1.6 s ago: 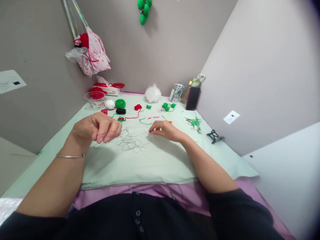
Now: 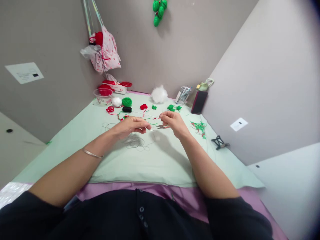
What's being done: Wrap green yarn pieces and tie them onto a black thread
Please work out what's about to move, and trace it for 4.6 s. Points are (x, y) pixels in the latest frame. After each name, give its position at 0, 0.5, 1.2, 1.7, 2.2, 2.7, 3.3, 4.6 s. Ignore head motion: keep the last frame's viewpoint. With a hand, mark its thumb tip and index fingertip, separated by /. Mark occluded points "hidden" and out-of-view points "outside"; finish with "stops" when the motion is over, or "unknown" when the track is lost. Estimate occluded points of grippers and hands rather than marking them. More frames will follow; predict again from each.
right hand: (160, 116)/(160, 118) (153, 123)/(152, 126) (149, 126)/(147, 128) (153, 120)/(146, 118) (151, 126)/(153, 129) (153, 121)/(155, 125) (152, 121)/(154, 126) (155, 121)/(156, 125)

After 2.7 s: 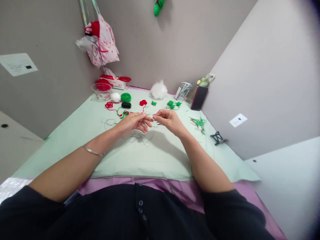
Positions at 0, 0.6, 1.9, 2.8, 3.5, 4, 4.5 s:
black thread: (137, 138) (136, 137) (136, 137) (131, 133) (122, 123) (135, 126) (132, 122)
left hand: (149, 114)/(152, 121) (151, 119)/(149, 121) (150, 118)/(149, 122) (134, 104)/(133, 106) (81, 78)/(78, 93) (144, 110)/(146, 112) (123, 95)/(124, 98)
right hand: (153, 117)/(155, 121) (152, 117)/(154, 121) (155, 116)/(156, 121) (156, 116)/(154, 124) (175, 103)/(174, 109) (154, 115)/(154, 121) (171, 107)/(172, 113)

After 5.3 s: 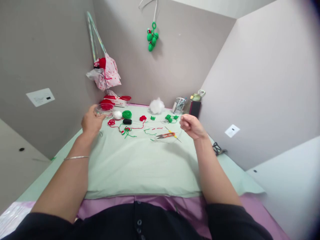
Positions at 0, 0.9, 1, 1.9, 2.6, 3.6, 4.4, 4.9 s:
black thread: (140, 123) (142, 126) (141, 124) (150, 134) (146, 130) (146, 125) (151, 136) (150, 136)
left hand: (106, 115)/(102, 110) (125, 117)/(124, 118) (118, 114)/(117, 114) (146, 130)/(146, 128) (133, 121)/(134, 123) (126, 125)/(127, 119) (149, 137)/(145, 139) (147, 135)/(144, 138)
right hand: (183, 116)/(183, 121) (164, 127)/(164, 130) (168, 124)/(169, 128) (157, 132)/(156, 135) (160, 134)/(159, 134) (170, 125)/(170, 125) (161, 133)/(158, 135) (162, 134)/(162, 136)

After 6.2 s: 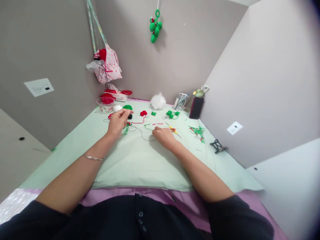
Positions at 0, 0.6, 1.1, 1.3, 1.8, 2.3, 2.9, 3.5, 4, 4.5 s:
black thread: (139, 131) (147, 139) (146, 139) (146, 138) (150, 132) (149, 130) (148, 131) (148, 130) (145, 127) (145, 126)
silver sewing needle: (153, 135) (151, 129) (150, 127) (148, 128) (153, 125) (153, 124) (149, 125) (150, 126) (148, 125) (146, 124)
left hand: (131, 110)/(132, 113) (152, 130)/(152, 127) (149, 128)/(148, 129) (148, 125)/(146, 126) (153, 130)/(147, 135) (152, 128)/(153, 133) (147, 122)/(148, 128) (148, 124)/(147, 133) (144, 123)/(146, 125) (145, 125)/(149, 126)
right hand: (157, 133)/(155, 137) (152, 125)/(151, 127) (151, 126)/(151, 129) (148, 129)/(149, 133) (157, 120)/(156, 123) (155, 121)/(155, 125) (151, 126)/(151, 129) (152, 125)/(151, 129) (151, 124)/(150, 128) (149, 129)/(144, 128)

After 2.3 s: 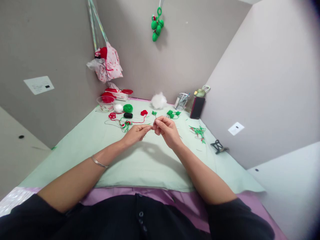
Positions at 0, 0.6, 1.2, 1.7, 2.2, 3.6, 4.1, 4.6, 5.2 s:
left hand: (152, 127)/(154, 133) (148, 121)/(149, 127) (149, 123)/(148, 132) (145, 122)/(147, 125) (145, 124)/(150, 125) (146, 126)/(151, 125) (146, 126)/(151, 123) stops
right hand: (156, 120)/(156, 125) (151, 125)/(152, 129) (153, 125)/(152, 129) (152, 124)/(150, 128) (150, 128)/(145, 127) (151, 128)/(147, 130) stops

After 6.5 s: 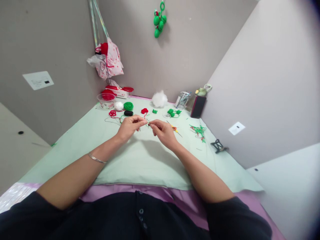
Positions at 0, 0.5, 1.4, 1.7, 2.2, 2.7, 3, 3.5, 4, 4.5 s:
black thread: (146, 125) (146, 120) (151, 112) (153, 108) (155, 112) (150, 131) (148, 136) stops
silver sewing needle: (149, 123) (155, 123) hidden hidden hidden (137, 146) stops
left hand: (149, 122)/(145, 124) (139, 115)/(138, 116) (104, 97)/(95, 102) (92, 95)/(86, 98) (78, 94)/(74, 98) (138, 117)/(135, 118) (146, 125)/(143, 127) (144, 122)/(141, 124) (143, 121)/(139, 123) (143, 116)/(142, 121)
right hand: (151, 125)/(149, 127) (159, 123)/(155, 125) (201, 105)/(202, 106) (216, 112)/(219, 112) (229, 119)/(233, 120) (161, 130)/(161, 129) (146, 131)/(143, 128) (149, 128)/(148, 129) (153, 122)/(153, 125) (154, 121)/(153, 124)

